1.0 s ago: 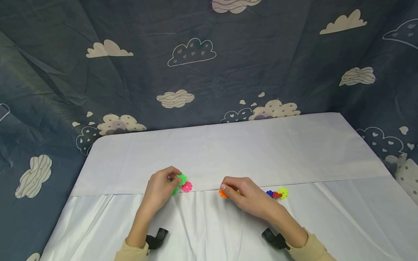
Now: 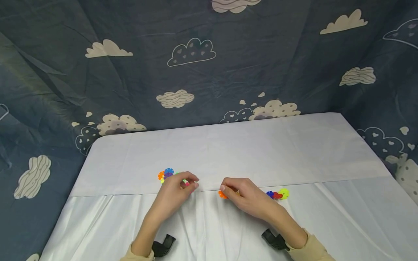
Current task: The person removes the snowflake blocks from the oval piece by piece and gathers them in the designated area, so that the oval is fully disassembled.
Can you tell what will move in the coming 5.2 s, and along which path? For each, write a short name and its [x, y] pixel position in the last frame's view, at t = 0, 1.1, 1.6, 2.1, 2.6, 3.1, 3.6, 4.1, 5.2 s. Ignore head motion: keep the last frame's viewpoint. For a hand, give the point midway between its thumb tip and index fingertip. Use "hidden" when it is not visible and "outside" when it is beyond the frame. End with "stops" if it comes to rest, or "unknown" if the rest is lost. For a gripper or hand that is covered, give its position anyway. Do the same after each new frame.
orange snowflake block: [223, 194] [216, 191] [213, 187] [211, 189] [211, 190] [211, 188] [211, 186] [196, 179] [183, 200]
dark blue snowflake block: [270, 194] hidden [258, 186] [260, 191] [261, 192] [261, 192] hidden hidden hidden
red snowflake block: [278, 196] [269, 194] [264, 188] [267, 194] [267, 195] [267, 195] [268, 196] hidden hidden
yellow snowflake block: [284, 194] [275, 193] [269, 187] [270, 193] [270, 195] stops
left hand: [204, 183] [220, 194] [218, 191] [220, 191] [219, 192] [219, 190] [218, 188] [201, 180] [190, 195]

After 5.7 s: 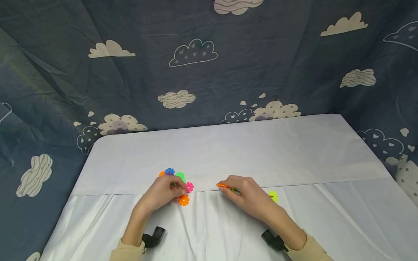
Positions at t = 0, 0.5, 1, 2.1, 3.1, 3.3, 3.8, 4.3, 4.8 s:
orange snowflake block: [223, 186] [220, 187] [217, 192] [212, 191] [203, 181] [194, 176] [183, 188] [178, 191] hidden
yellow snowflake block: [233, 189] [231, 191] [228, 193] [223, 192] stops
yellow snowflake block: [274, 196] [272, 196] [270, 195] [265, 192] [266, 192] stops
left hand: [193, 191] [216, 188] [223, 194] [219, 193] [211, 184] [202, 179] [189, 184] [184, 184] [205, 185]

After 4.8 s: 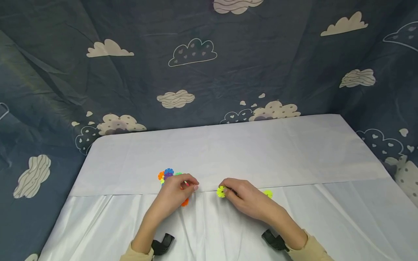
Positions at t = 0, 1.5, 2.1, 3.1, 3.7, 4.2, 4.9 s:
yellow snowflake block: [221, 191] [211, 190] [210, 190] [194, 180] [192, 193] [191, 197] hidden
yellow snowflake block: [268, 194] [260, 191] [261, 192] hidden hidden hidden hidden
left hand: [204, 186] [218, 190] [217, 190] [199, 180] [195, 190] [196, 189] [220, 192]
right hand: [228, 191] [222, 192] [223, 192] [224, 191] [225, 191] [224, 192] [220, 196]

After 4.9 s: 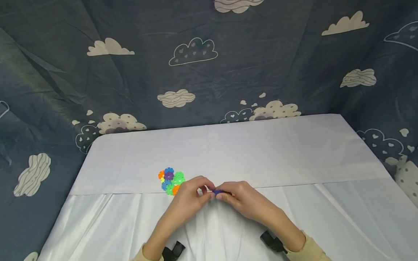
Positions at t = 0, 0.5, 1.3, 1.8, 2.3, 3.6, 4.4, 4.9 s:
dark blue snowflake block: [217, 192] [216, 194] [212, 192] [212, 190] [211, 189] [168, 192] [167, 200] [167, 200]
brown snowflake block: hidden [226, 193] [221, 193] [220, 191] [220, 190] [222, 186] [221, 187] [217, 191]
left hand: [220, 192] [225, 195] [218, 193] [217, 190] [217, 189] [175, 187] [189, 188] [217, 192]
right hand: [220, 195] [221, 196] [225, 196] [223, 193] [223, 192] [225, 188] [228, 186] [223, 190]

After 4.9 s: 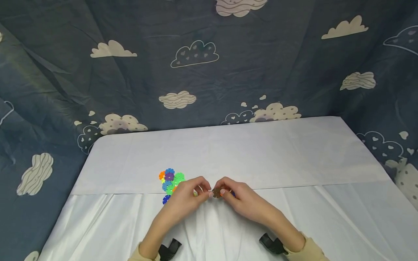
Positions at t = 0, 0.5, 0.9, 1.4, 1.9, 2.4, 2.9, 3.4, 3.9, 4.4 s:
brown snowflake block: [217, 192] [212, 191] [211, 190] [210, 189] [207, 185] [197, 188] [199, 192] stops
dark blue snowflake block: [233, 193] [231, 192] [228, 191] [230, 191] [233, 188] [233, 188] [232, 189] [229, 190] [226, 190] [223, 193]
left hand: [217, 192] [221, 193] [219, 192] [219, 192] [213, 186] [204, 185] [205, 186] [223, 193] [221, 193] [218, 191]

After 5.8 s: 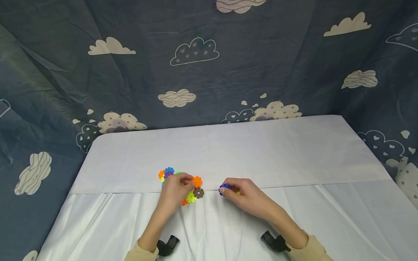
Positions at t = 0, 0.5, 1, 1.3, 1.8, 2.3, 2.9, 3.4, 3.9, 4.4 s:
dark blue snowflake block: [224, 189] [224, 188] [219, 189] [215, 190] [215, 192] [213, 191] [202, 178] [189, 174] [187, 174] [185, 173]
yellow snowflake block: [238, 193] [234, 197] [230, 201] [230, 204] hidden hidden hidden hidden hidden hidden
left hand: [200, 182] [199, 180] [220, 188] [222, 192] [222, 193] [219, 193] [208, 178] [193, 175] [191, 174] [213, 183]

